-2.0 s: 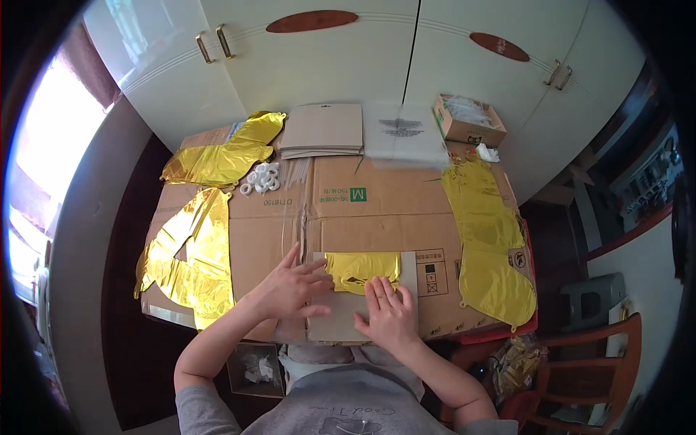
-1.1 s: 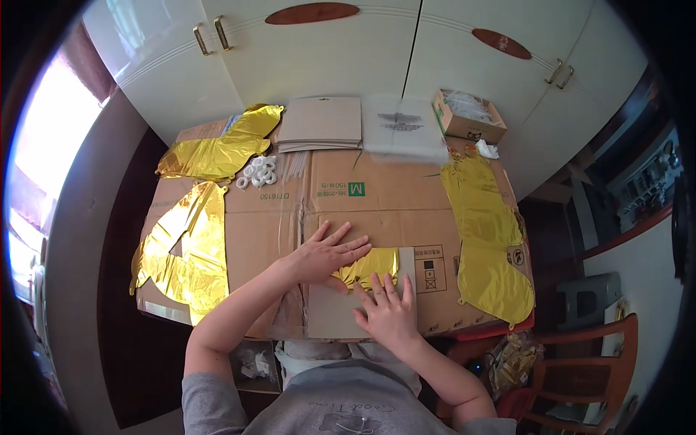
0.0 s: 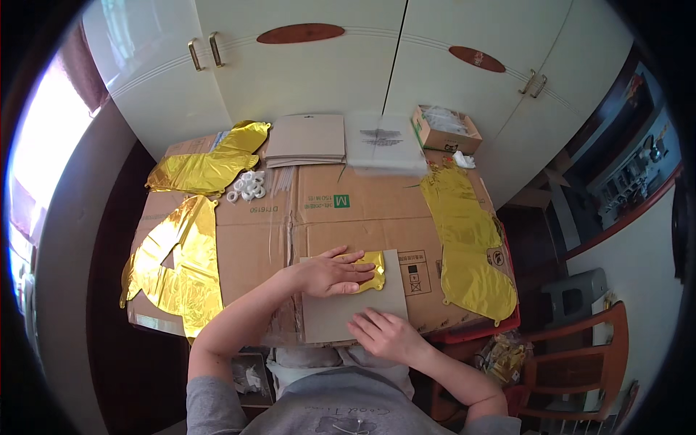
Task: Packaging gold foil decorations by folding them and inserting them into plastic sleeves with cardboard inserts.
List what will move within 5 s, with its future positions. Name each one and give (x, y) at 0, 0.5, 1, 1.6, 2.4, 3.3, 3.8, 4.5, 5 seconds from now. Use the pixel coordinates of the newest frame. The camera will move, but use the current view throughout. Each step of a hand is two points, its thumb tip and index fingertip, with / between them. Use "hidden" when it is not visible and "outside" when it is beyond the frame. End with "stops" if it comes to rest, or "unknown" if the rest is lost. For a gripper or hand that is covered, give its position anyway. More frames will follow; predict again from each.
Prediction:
folded gold foil balloon: (359, 272) (360, 268) (357, 289) (356, 283) (359, 251) (357, 245) (358, 245) (358, 256) (350, 269)
gray cardboard insert: (353, 301) (371, 305) (449, 318) (396, 337) (356, 299) (356, 297) (357, 298) (355, 299) (353, 304)
left hand: (358, 291)/(371, 275) (357, 290)/(374, 268) (357, 299)/(372, 269) (345, 270)/(361, 249) (338, 252)/(353, 241) (338, 248)/(352, 236) (337, 248)/(352, 237) (335, 266)/(346, 250) (342, 290)/(354, 271)
right hand: (364, 337)/(352, 323) (384, 333)/(376, 319) (463, 341)/(457, 335) (406, 365)/(400, 356) (351, 344)/(353, 315) (337, 330)/(338, 291) (331, 323)/(332, 286) (330, 322)/(333, 286) (343, 314)/(347, 304)

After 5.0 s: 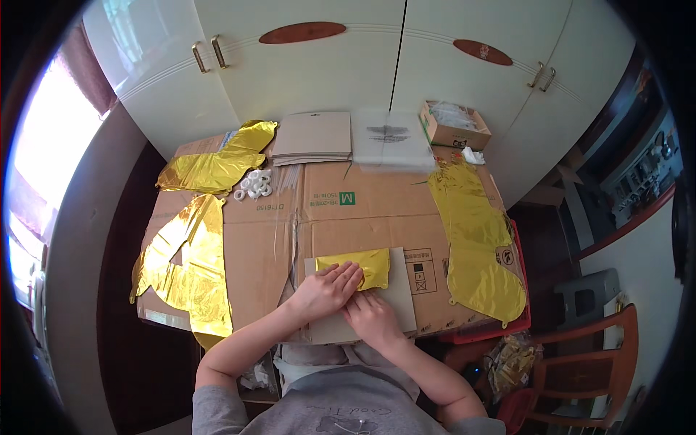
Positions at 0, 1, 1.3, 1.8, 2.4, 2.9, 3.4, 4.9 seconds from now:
left hand: (346, 289)/(358, 269) (349, 293)/(357, 275) (347, 296)/(357, 277) (360, 281)/(359, 253) (354, 289)/(348, 250) (341, 291)/(334, 251) (363, 270)/(373, 238) (370, 289)/(390, 269)
right hand: (347, 312)/(352, 302) (364, 279)/(364, 252) (364, 280)/(360, 254) (364, 282)/(362, 258) (359, 283)/(374, 253) (358, 282)/(383, 250) (356, 286)/(384, 249) (384, 345)/(374, 332)

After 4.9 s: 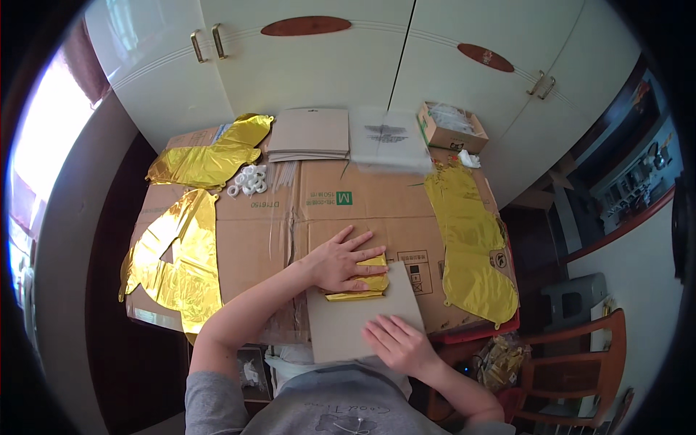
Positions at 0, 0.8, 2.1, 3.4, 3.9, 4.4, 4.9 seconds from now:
folded gold foil balloon: (359, 278) (356, 297) (355, 297) (353, 317) (361, 315) (346, 283) (356, 290)
gray cardboard insert: (364, 312) (455, 270) stops
left hand: (366, 289)/(386, 270) (364, 281)/(385, 268) (365, 257)/(384, 252) (338, 357)/(358, 324) (333, 317)/(341, 308) (325, 281)/(334, 275) (330, 304)/(346, 288)
right hand: (381, 346)/(371, 333) (409, 313)/(411, 296) (363, 270)/(363, 267) (373, 340)/(364, 318) (399, 318)/(392, 293) (376, 271)/(369, 267) (385, 286)/(380, 278)

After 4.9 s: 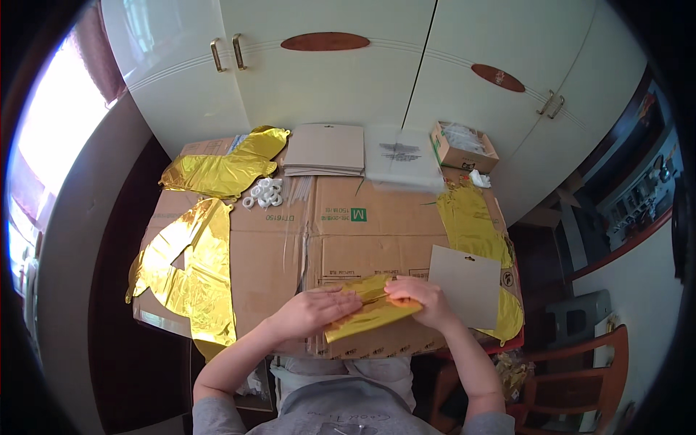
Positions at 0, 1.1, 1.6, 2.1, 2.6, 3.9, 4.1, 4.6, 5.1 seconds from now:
folded gold foil balloon: (368, 306) (362, 295) (364, 283) (366, 282) (366, 279) (370, 250) (370, 250) (366, 260) (368, 285)
gray cardboard insert: (464, 287) (464, 287) (473, 290) (449, 310) (455, 312) (389, 312) (374, 311) (374, 316) (373, 321)
left hand: (341, 318)/(358, 303) (362, 351)/(370, 330) (446, 356)/(455, 312) (437, 349)/(445, 334) (439, 350)/(445, 336) unknown
right hand: (396, 302)/(392, 294) (380, 293)/(368, 272) (377, 249)/(372, 242) (375, 244)/(375, 237) (378, 240)/(378, 235) (381, 245)/(378, 238) (382, 247)/(379, 240) (383, 261)/(380, 253) (383, 305)/(380, 294)

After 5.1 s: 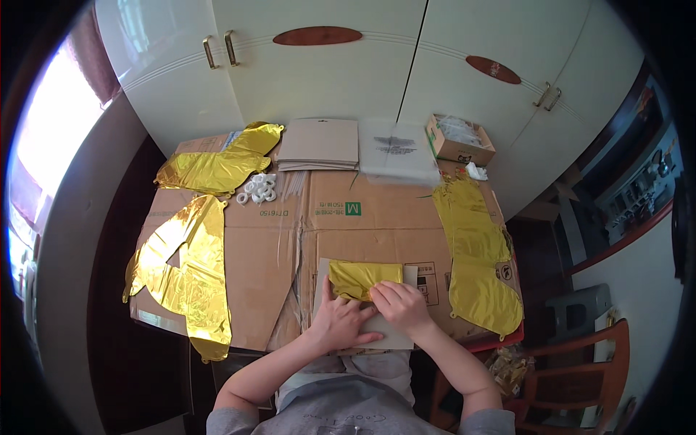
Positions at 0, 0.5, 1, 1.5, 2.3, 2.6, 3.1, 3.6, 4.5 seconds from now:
left hand: (379, 337)/(375, 305) (377, 329)/(370, 306) (361, 315)/(362, 297) (354, 316)/(359, 299) (350, 319)/(356, 307) (337, 287)/(345, 270) (377, 303)/(364, 267) (373, 301)/(367, 268) (348, 295)/(326, 259)
right hand: (379, 300)/(376, 289) (379, 302)/(375, 290) (376, 303)/(371, 295) (370, 309)/(370, 298) (370, 307)/(364, 299) (368, 308)/(364, 302) (369, 310)/(367, 302) (361, 292)/(369, 266) (370, 298)/(394, 264)

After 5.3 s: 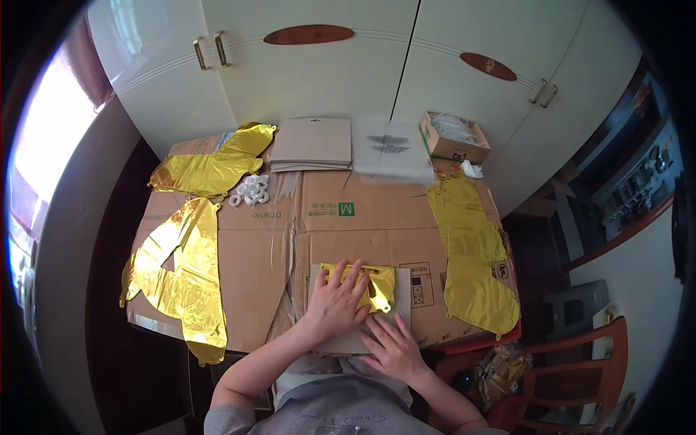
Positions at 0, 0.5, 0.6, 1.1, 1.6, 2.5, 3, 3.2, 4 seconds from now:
left hand: (369, 306)/(366, 271) (375, 303)/(378, 272) (377, 304)/(381, 273) (376, 305)/(376, 273) (369, 305)/(350, 264) (347, 294)/(362, 269) (343, 313)/(365, 278) (333, 319)/(360, 279) (340, 303)/(344, 292)
right hand: (362, 357)/(363, 334) (362, 351)/(361, 334) (361, 349)/(362, 333) (377, 287)/(377, 264) (376, 291)/(384, 264) unknown

